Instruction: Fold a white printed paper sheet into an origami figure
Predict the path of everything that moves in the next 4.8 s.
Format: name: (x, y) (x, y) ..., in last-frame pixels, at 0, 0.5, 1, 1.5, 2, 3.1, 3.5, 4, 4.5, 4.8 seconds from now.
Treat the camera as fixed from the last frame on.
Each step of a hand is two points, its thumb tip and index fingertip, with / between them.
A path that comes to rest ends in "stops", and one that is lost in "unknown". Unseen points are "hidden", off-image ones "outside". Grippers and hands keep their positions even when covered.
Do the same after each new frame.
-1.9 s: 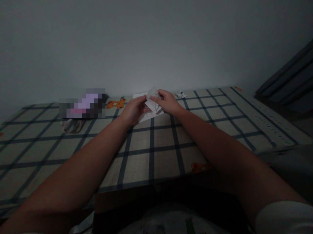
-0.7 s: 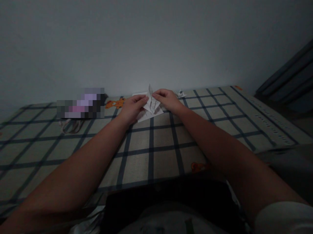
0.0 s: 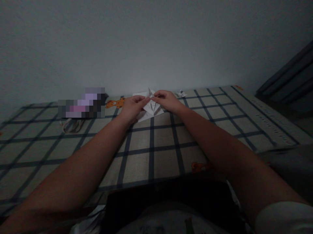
folded white printed paper: (152, 103) (151, 103) (152, 106) (153, 108) stops
left hand: (150, 98)/(149, 101) (150, 98)/(148, 102) (153, 101)/(149, 105) (154, 102)/(150, 106) (153, 101)/(153, 105) (153, 104)/(152, 107) stops
right hand: (151, 98)/(153, 100) (151, 98)/(153, 100) (152, 96)/(153, 98) (150, 97)/(153, 99) (151, 96)/(153, 98) (154, 95)/(155, 98) (154, 96)/(155, 97) (154, 96)/(154, 98) stops

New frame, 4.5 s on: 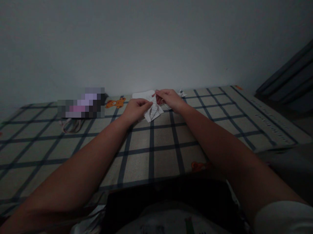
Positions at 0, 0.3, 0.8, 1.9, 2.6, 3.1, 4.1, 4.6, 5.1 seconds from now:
folded white printed paper: (154, 109) (153, 109) (152, 105) (152, 106) (150, 99) (152, 101) (154, 99) (155, 97) (156, 95)
left hand: (153, 104)/(152, 108) (153, 104)/(153, 108) (151, 99)/(152, 104) (152, 100)/(151, 103) (146, 96)/(145, 94) (151, 98)/(146, 90) (154, 102)/(148, 89) (156, 101)/(150, 90) (157, 105)/(150, 90)
right hand: (154, 92)/(155, 98) (153, 94)/(157, 100) (151, 96)/(155, 100) (151, 96)/(154, 99) (150, 97)/(152, 94) (151, 96)/(156, 99) (152, 94)/(159, 95) (153, 91)/(161, 94) (154, 91)/(162, 94)

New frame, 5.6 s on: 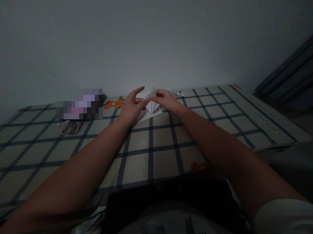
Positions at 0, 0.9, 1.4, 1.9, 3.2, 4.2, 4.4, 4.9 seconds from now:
folded white printed paper: (152, 102) (150, 103) (151, 102) (149, 101) (149, 102) (146, 99) stops
left hand: (150, 100)/(144, 88) (146, 99)/(146, 94) (149, 101)/(144, 91) (146, 98)/(144, 90) (148, 101)/(145, 92) (146, 97)/(140, 90) (147, 98)/(141, 90) (145, 95)/(137, 89)
right hand: (150, 98)/(152, 98) (155, 97)/(150, 98) (152, 97)/(152, 96) (151, 97)/(150, 93) (151, 98)/(150, 91) (148, 100)/(151, 105) (148, 103)/(152, 106) (148, 105)/(152, 105)

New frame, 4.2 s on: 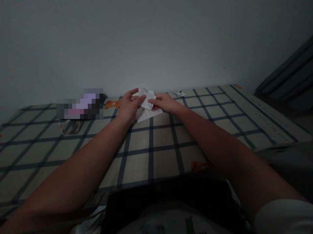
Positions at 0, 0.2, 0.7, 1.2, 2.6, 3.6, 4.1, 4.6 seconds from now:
left hand: (146, 97)/(140, 90) (147, 98)/(141, 89) (145, 95)/(137, 89) (140, 89)/(144, 94) (143, 95)/(146, 92) (148, 101)/(148, 98) (146, 96)/(146, 95) (147, 100)/(147, 94)
right hand: (148, 100)/(151, 105) (148, 102)/(152, 106) (148, 105)/(152, 105) (156, 98)/(156, 96) (154, 100)/(148, 96) (153, 99)/(148, 98) (154, 89)/(149, 90) (150, 98)/(146, 94)

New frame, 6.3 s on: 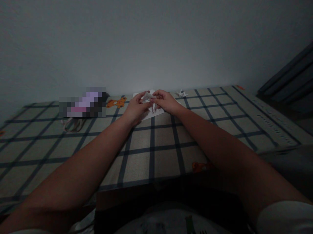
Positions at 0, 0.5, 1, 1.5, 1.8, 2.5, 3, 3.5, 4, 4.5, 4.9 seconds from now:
left hand: (154, 104)/(150, 92) (150, 99)/(142, 87) (150, 97)/(140, 86) (149, 98)/(140, 87) (149, 97)/(140, 86) (150, 96)/(141, 86) (150, 97)/(141, 85) (148, 98)/(142, 87) (153, 104)/(153, 98) (149, 97)/(148, 94) (152, 98)/(150, 99)
right hand: (150, 100)/(152, 97) (149, 100)/(153, 105) (149, 102)/(153, 107) (150, 104)/(153, 109) (150, 103)/(153, 109) (149, 104)/(154, 109) (149, 100)/(154, 107) (149, 103)/(153, 108) (151, 97)/(151, 100) (152, 98)/(155, 102) (151, 100)/(152, 102)

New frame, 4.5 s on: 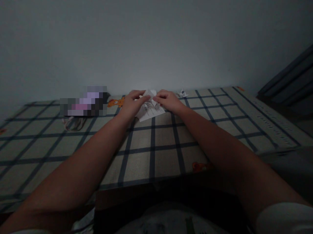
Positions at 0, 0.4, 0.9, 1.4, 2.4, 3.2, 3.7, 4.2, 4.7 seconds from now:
left hand: (150, 97)/(149, 94) (153, 98)/(151, 99) (152, 97)/(149, 99) (149, 94)/(147, 97) (138, 86)/(145, 91) (147, 91)/(151, 95) (150, 94)/(152, 96) (150, 96)/(151, 99) (154, 98)/(153, 102)
right hand: (153, 98)/(156, 102) (152, 100)/(153, 102) (151, 100)/(153, 103) (150, 103)/(153, 105) (153, 94)/(154, 96) (152, 96)/(153, 96) (152, 95)/(153, 98) (152, 96)/(155, 99) (153, 94)/(154, 96)

